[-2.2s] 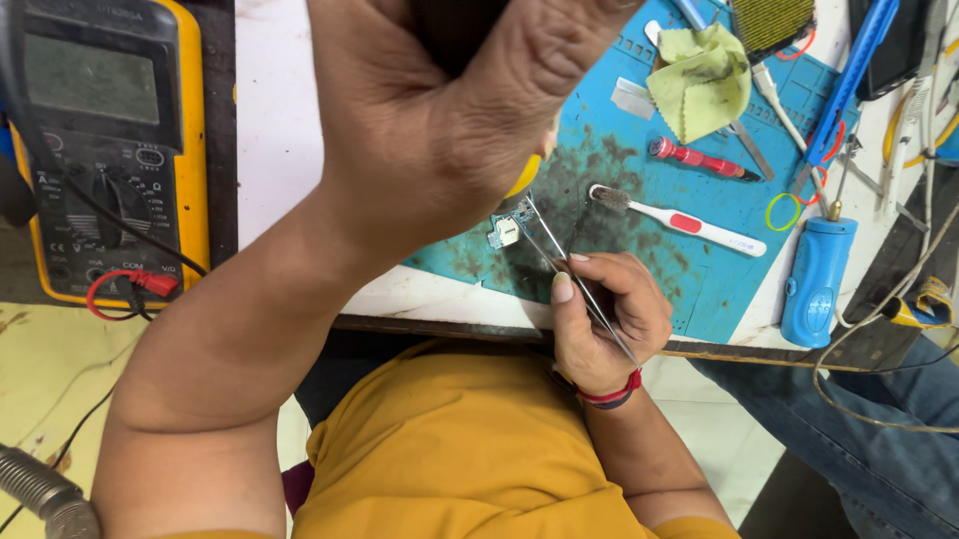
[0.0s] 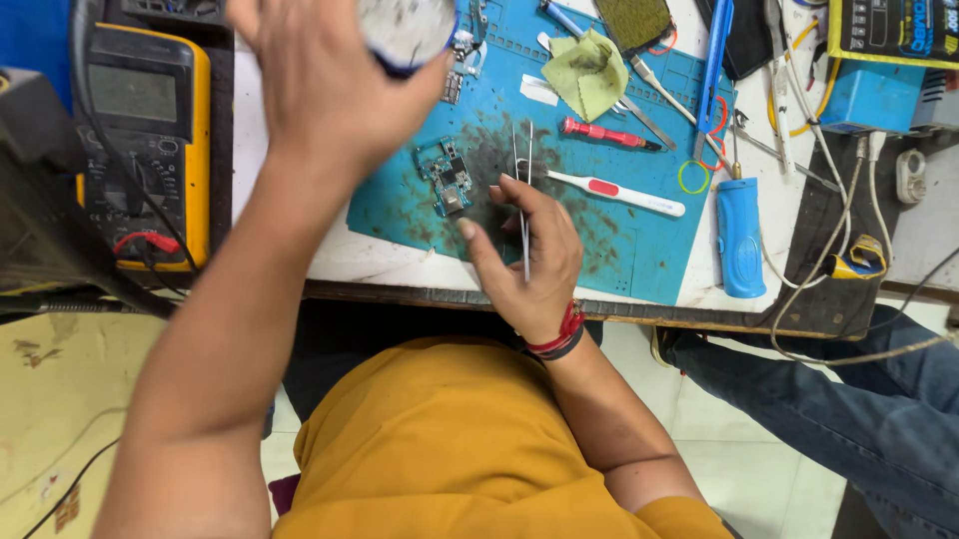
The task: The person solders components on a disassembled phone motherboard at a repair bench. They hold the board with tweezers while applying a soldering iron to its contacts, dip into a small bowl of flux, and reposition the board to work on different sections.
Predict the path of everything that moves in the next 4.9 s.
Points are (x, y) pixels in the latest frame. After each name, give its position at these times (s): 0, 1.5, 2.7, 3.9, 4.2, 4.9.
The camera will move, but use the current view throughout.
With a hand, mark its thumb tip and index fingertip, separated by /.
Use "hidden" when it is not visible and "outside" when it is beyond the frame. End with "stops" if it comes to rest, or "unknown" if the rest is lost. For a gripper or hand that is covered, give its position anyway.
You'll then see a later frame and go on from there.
metal tweezers: (524, 202) (444, 219) (498, 224) (501, 220) (505, 220) (493, 219)
small blue-rimmed flux bowl: (405, 25) (377, 182) (336, 153) (329, 144) stops
left hand: (438, 62)/outside (387, 194)/(315, 123) (358, 178)/(264, 104) (402, 201)/(388, 200) (403, 202)/(387, 201) (405, 205)/(395, 189)
right hand: (468, 225)/(505, 178) (425, 218)/(435, 198) (482, 219)/(493, 206) (488, 210)/(496, 201) (492, 209)/(500, 202) (475, 218)/(490, 205)

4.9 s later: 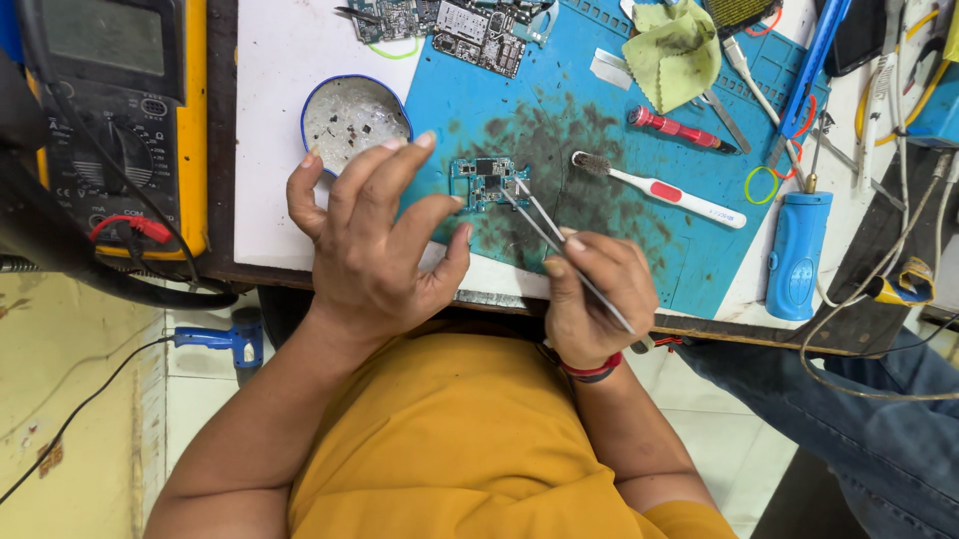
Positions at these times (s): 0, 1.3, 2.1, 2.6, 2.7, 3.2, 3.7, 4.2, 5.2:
metal tweezers: (569, 259) outside (359, 315) (337, 224) (352, 208) (377, 324) hidden hidden (279, 498)
dark corded soldering iron: hidden hidden (537, 186) (668, 218) (723, 240) (641, 247) (493, 304) (315, 361) (861, 284)
left hand: (460, 227)/(451, 210) outside (404, 321)/(390, 300) (411, 237)/(389, 217) (418, 225)/(397, 205) (424, 327)/(413, 310) (399, 417)/(394, 415) (232, 442)/(233, 427) (351, 503)/(363, 481)

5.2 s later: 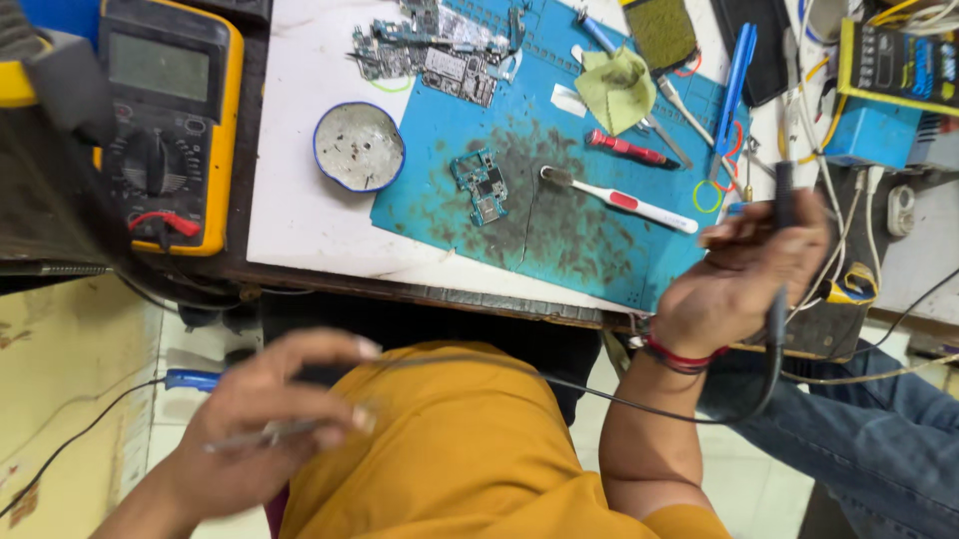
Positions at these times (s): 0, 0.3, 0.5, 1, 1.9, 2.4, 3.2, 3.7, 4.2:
metal tweezers: (277, 433) (367, 292) (353, 228) (402, 231) (392, 154) (398, 156) stops
dark corded soldering iron: (781, 240) (572, 249) (542, 218) (617, 248) (571, 229) (558, 228) stops
left hand: (343, 443)/(355, 425) (412, 305)/(427, 284) (410, 234)/(413, 210) (443, 210)/(434, 178) (445, 156)/(438, 147) stops
right hand: (802, 249)/(789, 199) (534, 227)/(561, 198) (510, 232)/(540, 180) (602, 243)/(611, 207) (533, 197)/(538, 185) (517, 196)/(523, 192) stops

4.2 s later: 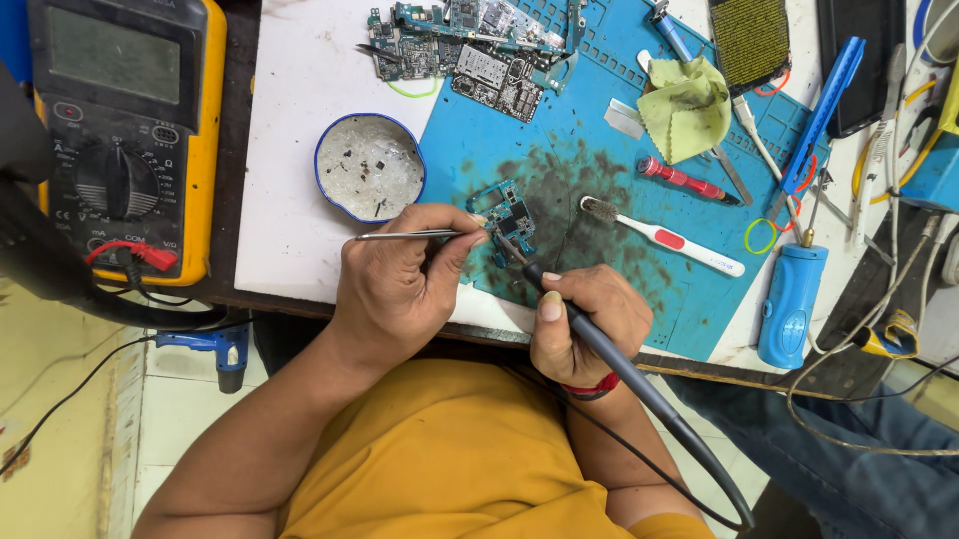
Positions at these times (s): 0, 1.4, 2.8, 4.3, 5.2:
metal tweezers: (421, 234) (423, 235) (393, 277) (363, 246) (412, 237)
small teal phone motherboard: (503, 220) (503, 220) (503, 220) (479, 242) (483, 231)
dark corded soldering iron: (596, 337) (597, 337) (654, 439) (537, 301) (589, 334)
left hand: (481, 234)/(468, 219) (481, 233)/(468, 221) (461, 285)/(450, 275) (446, 255)/(428, 231) (472, 237)/(458, 225)
right hand: (549, 288)/(555, 280) (550, 287)/(556, 279) (631, 385)/(631, 378) (498, 306)/(526, 241) (542, 280)/(551, 277)

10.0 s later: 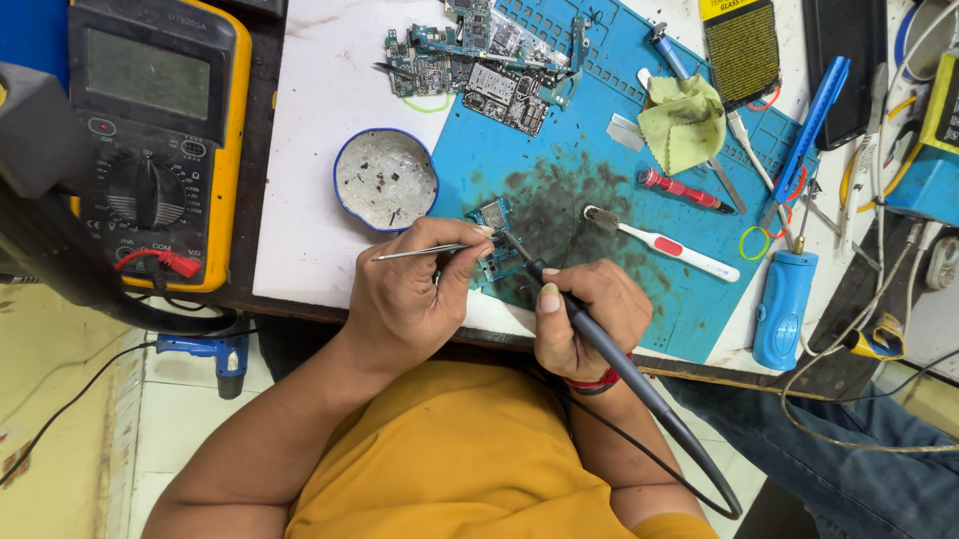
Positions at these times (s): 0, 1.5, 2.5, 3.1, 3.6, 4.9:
metal tweezers: (433, 250) (434, 251) (435, 250) (433, 248) (430, 252) (392, 255)
small teal phone motherboard: (496, 240) (496, 240) (496, 240) (496, 240) (496, 240) (493, 276)
dark corded soldering iron: (596, 334) (595, 334) (596, 333) (596, 330) (617, 328) (550, 308)
left hand: (486, 245)/(475, 234) (487, 244)/(474, 234) (485, 244)/(473, 233) (485, 242)/(472, 232) (483, 251)/(470, 241) (452, 261)/(440, 251)
right hand: (547, 281)/(556, 279) (547, 280)/(556, 277) (548, 279)/(558, 277) (548, 279)/(557, 278) (579, 279)/(584, 270) (525, 299)/(536, 259)

